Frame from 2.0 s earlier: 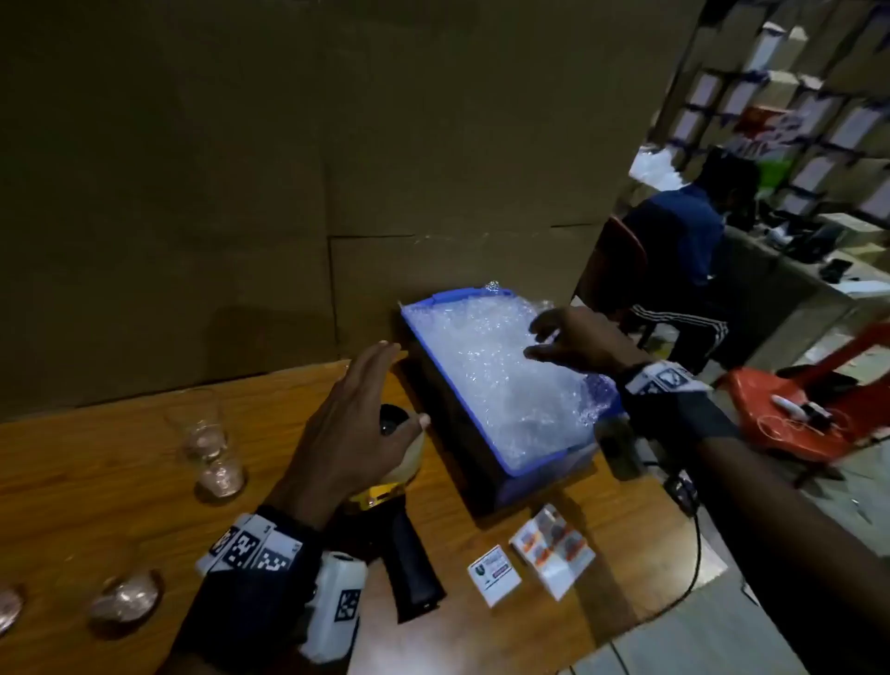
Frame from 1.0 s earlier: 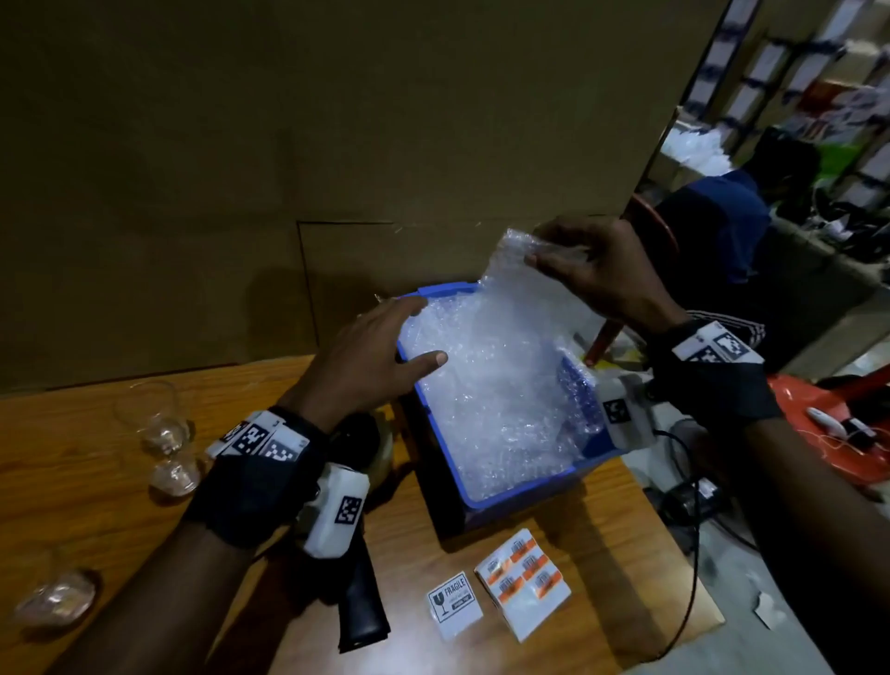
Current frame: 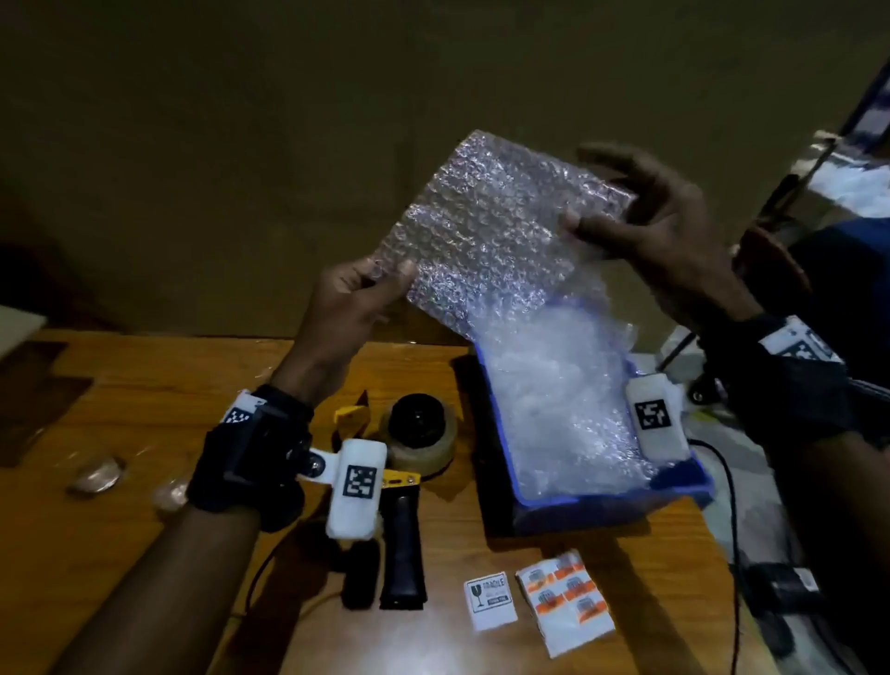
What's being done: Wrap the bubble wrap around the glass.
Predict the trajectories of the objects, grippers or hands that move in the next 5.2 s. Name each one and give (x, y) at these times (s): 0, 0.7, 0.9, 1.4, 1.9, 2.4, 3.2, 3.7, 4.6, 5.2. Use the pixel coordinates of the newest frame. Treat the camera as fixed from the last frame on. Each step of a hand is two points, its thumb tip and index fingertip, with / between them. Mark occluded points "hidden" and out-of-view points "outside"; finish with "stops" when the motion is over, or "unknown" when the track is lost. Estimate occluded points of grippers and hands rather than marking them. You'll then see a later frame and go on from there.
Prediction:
clear bubble wrap sheet: (501, 237) (260, 269) (187, 262) (178, 334) (217, 344) (192, 305) (211, 335) (208, 360) (175, 366) (136, 411)
left hand: (417, 264)/(418, 285) (62, 257)/(107, 249) (33, 290)/(80, 270) (90, 303)/(87, 269) (92, 299)/(48, 294) (137, 296)/(176, 304) (95, 290)/(135, 285) (147, 333)/(150, 300) (126, 375)/(133, 334) (71, 453)/(74, 416)
right hand: (562, 223)/(575, 162) (306, 271)/(309, 289) (211, 249)/(216, 269) (198, 325)/(214, 294) (286, 286)/(266, 276) (245, 225)/(220, 202) (260, 308)/(240, 285) (255, 284)/(247, 279) (239, 311)/(214, 303) (190, 369)/(180, 380)

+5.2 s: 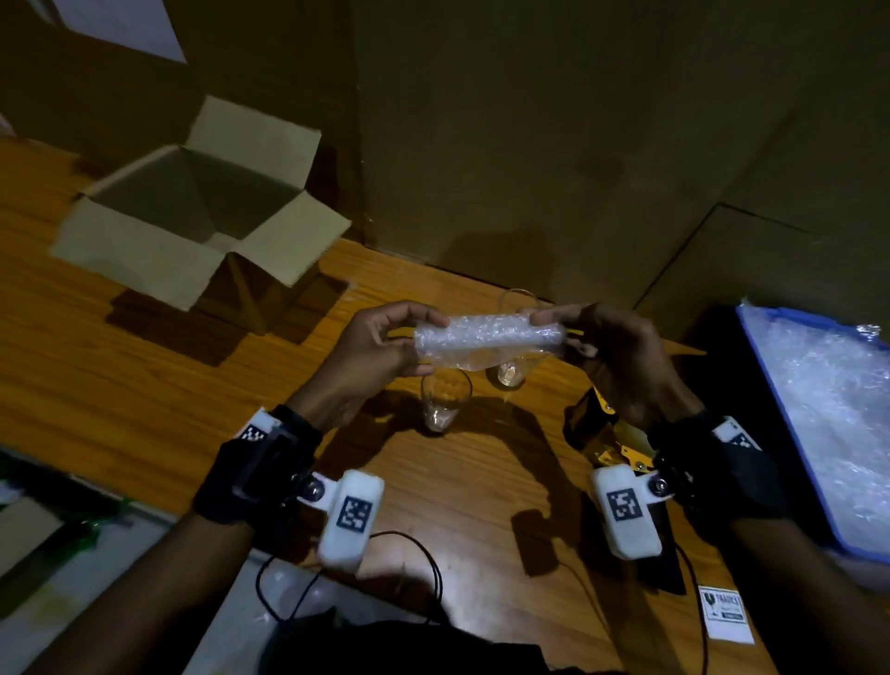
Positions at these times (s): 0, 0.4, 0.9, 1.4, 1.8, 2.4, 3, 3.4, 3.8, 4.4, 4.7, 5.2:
clear bubble wrap sheet: (488, 340) (472, 370) (469, 364) (453, 390) stops
clear bubble wrap sheet: hidden hidden hidden hidden hidden hidden hidden hidden hidden (838, 442) (838, 442) (872, 446)
left hand: (425, 360)/(446, 330) (436, 415)/(421, 360) (460, 422)/(446, 369) (456, 426)/(441, 374) (452, 425)/(443, 375) (452, 426)/(438, 373) (459, 422)/(441, 369) (457, 404)/(444, 336) (692, 404)/(679, 335) (820, 432)/(804, 369) (792, 424)/(785, 365) (785, 407)/(780, 348)
right hand: (564, 317)/(536, 322) (505, 348)/(490, 338) (502, 335)/(474, 317) (462, 374)/(465, 363) (478, 392)/(450, 380) (466, 419)/(454, 407) (482, 421)/(454, 392) (570, 411)/(542, 387) (850, 404)/(827, 388) (802, 448)/(802, 409) (849, 425)/(837, 423) (856, 405)/(851, 405)

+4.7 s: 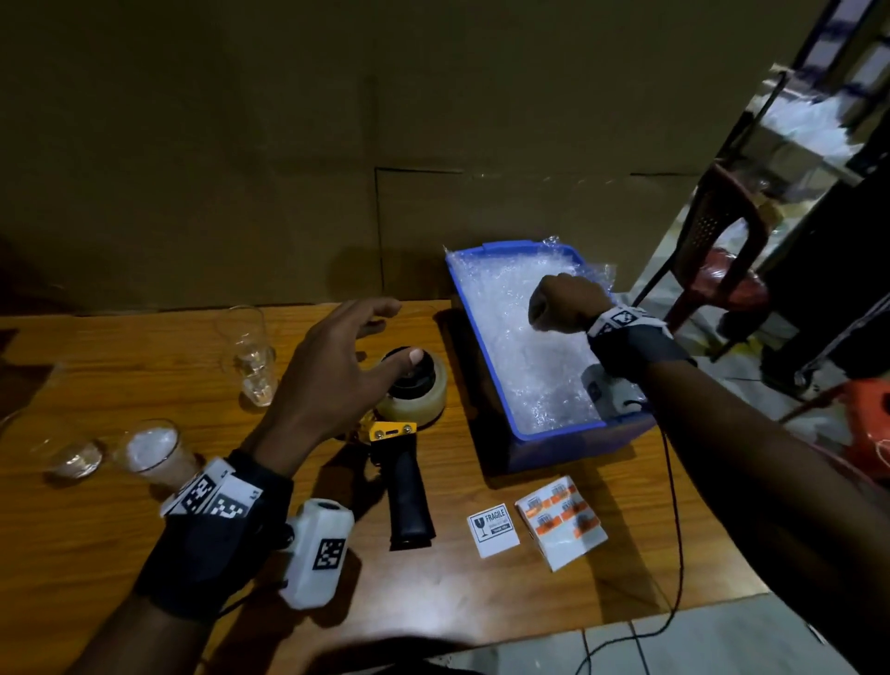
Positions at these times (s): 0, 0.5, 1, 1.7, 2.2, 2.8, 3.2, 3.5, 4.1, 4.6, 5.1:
clear bubble wrap sheet: (542, 342) (547, 336) (542, 235) (443, 321) (303, 343) (184, 363) (171, 381) (166, 334) (173, 298) (148, 301) (148, 264)
left hand: (415, 353)/(402, 302) (395, 341)/(385, 289) (443, 299)/(420, 253) (365, 276)/(385, 279) (176, 262)/(187, 290) (36, 279)/(1, 260) (44, 317)/(32, 279) (12, 301)/(16, 255) (15, 265)/(8, 255) outside (125, 264)/(123, 262)
right hand: (544, 323)/(538, 325) (527, 307)/(527, 309) (563, 228)/(542, 192) (554, 297)/(567, 268) (406, 273)/(418, 239) (298, 307)/(325, 231) (276, 293)/(292, 264) (284, 258)/(296, 224) (314, 241)/(318, 233) (246, 262)/(264, 226) (173, 148)/(190, 124)

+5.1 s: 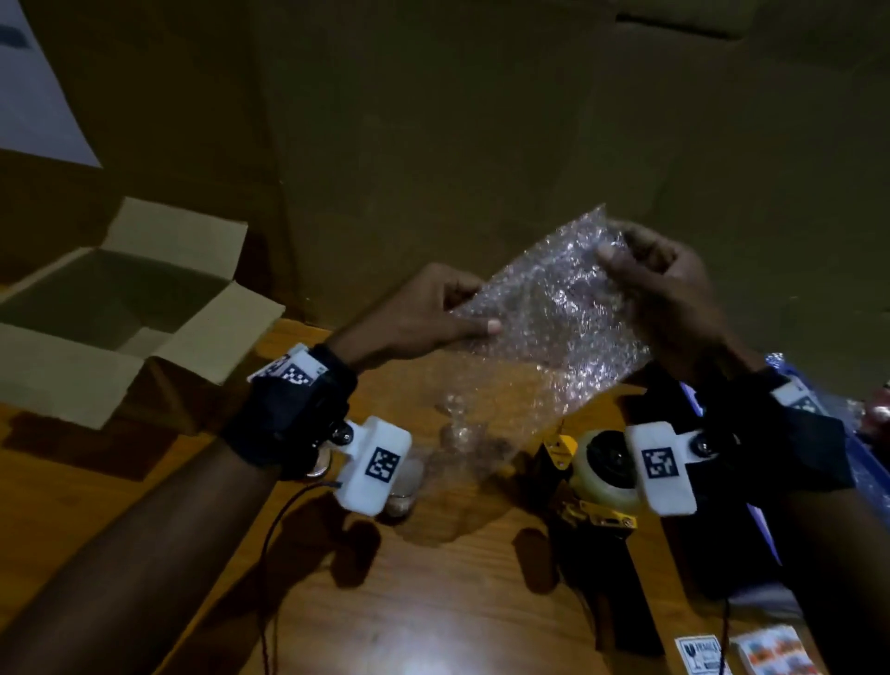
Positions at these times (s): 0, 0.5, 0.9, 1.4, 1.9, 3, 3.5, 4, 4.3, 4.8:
clear bubble wrap sheet: (528, 334) (505, 314) (487, 315) (489, 349) (498, 354) (512, 321) (512, 377) (494, 382) (492, 386) (487, 392)
left hand: (497, 327)/(498, 325) (476, 289)/(479, 271) (456, 303)/(463, 274) (416, 319)/(440, 300) (447, 333)/(450, 318) (466, 308)/(456, 293) (447, 397)/(454, 362) (470, 409)/(475, 378) (477, 406)/(469, 385) (474, 409)/(444, 404)
right hand: (602, 251)/(592, 227) (538, 314)/(530, 296) (522, 308)/(512, 309) (539, 336)/(528, 312) (576, 302)/(544, 288) (575, 284)/(534, 287) (534, 377)/(522, 342) (508, 377)/(494, 345) (500, 403)/(495, 340) (500, 404)/(488, 370)

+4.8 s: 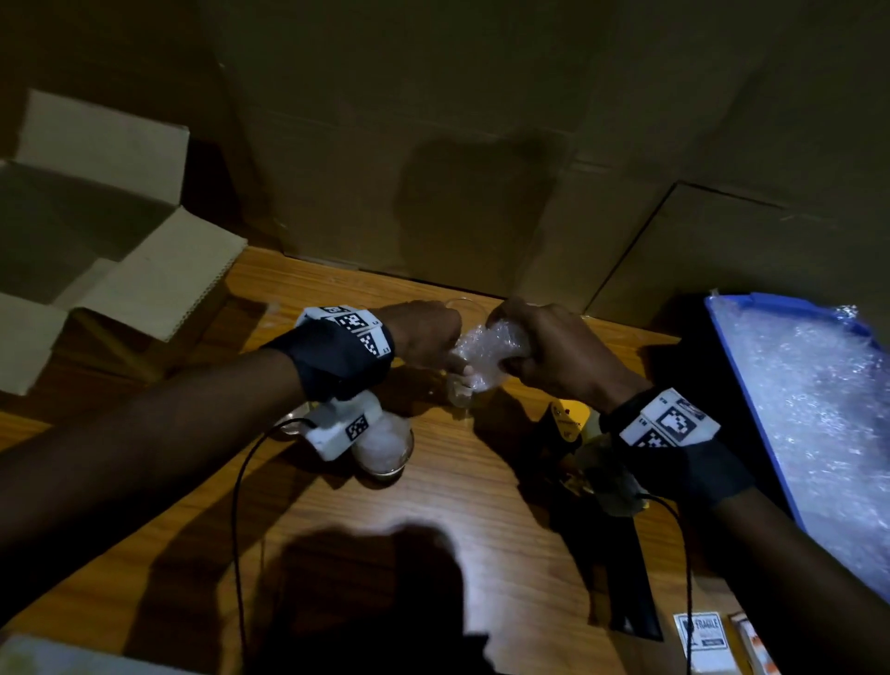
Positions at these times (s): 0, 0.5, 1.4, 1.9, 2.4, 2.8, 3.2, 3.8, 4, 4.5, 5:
clear bubble wrap sheet: (487, 352) (478, 361) (469, 359) (466, 358) (476, 363) (471, 366) (463, 366) (463, 374) (465, 373) (459, 372) (456, 373)
left hand: (471, 370)/(436, 363) (460, 380)/(460, 358) (456, 383)/(452, 358) (451, 384)/(454, 367) (448, 391)/(457, 376) (446, 397)/(453, 379) (436, 385)/(450, 375) (438, 387)/(453, 374) (441, 392)/(450, 377) stops
right hand: (501, 368)/(489, 326) (495, 373)/(472, 347) (485, 367)/(469, 336) (469, 367)/(469, 339) (488, 372)/(487, 334) (475, 391)/(481, 340) (461, 382)/(469, 341) (469, 371)/(473, 359) (477, 368)/(476, 363) (470, 374)/(471, 365) (466, 371)/(469, 356)

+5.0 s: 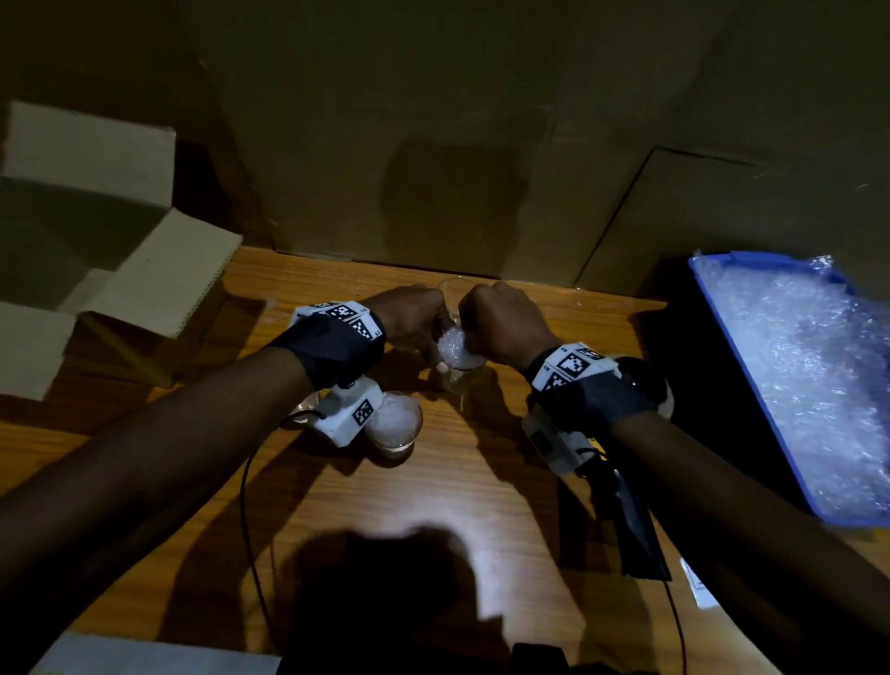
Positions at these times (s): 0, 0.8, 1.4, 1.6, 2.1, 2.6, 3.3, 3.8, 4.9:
left hand: (444, 371)/(446, 352) (457, 348)/(433, 346) (446, 350)/(442, 342) (443, 349)/(442, 342) (440, 356)/(441, 348) (442, 355)/(444, 348) (448, 362)/(445, 351) (429, 303)/(418, 306) (842, 367)/(818, 357)
right hand: (466, 346)/(468, 332) (467, 349)/(486, 351) (459, 354)/(483, 345) (469, 356)/(487, 350) (474, 343)/(483, 353) (482, 348)/(484, 353) (470, 358)/(484, 346) (493, 311)/(501, 314) (768, 389)/(775, 350)

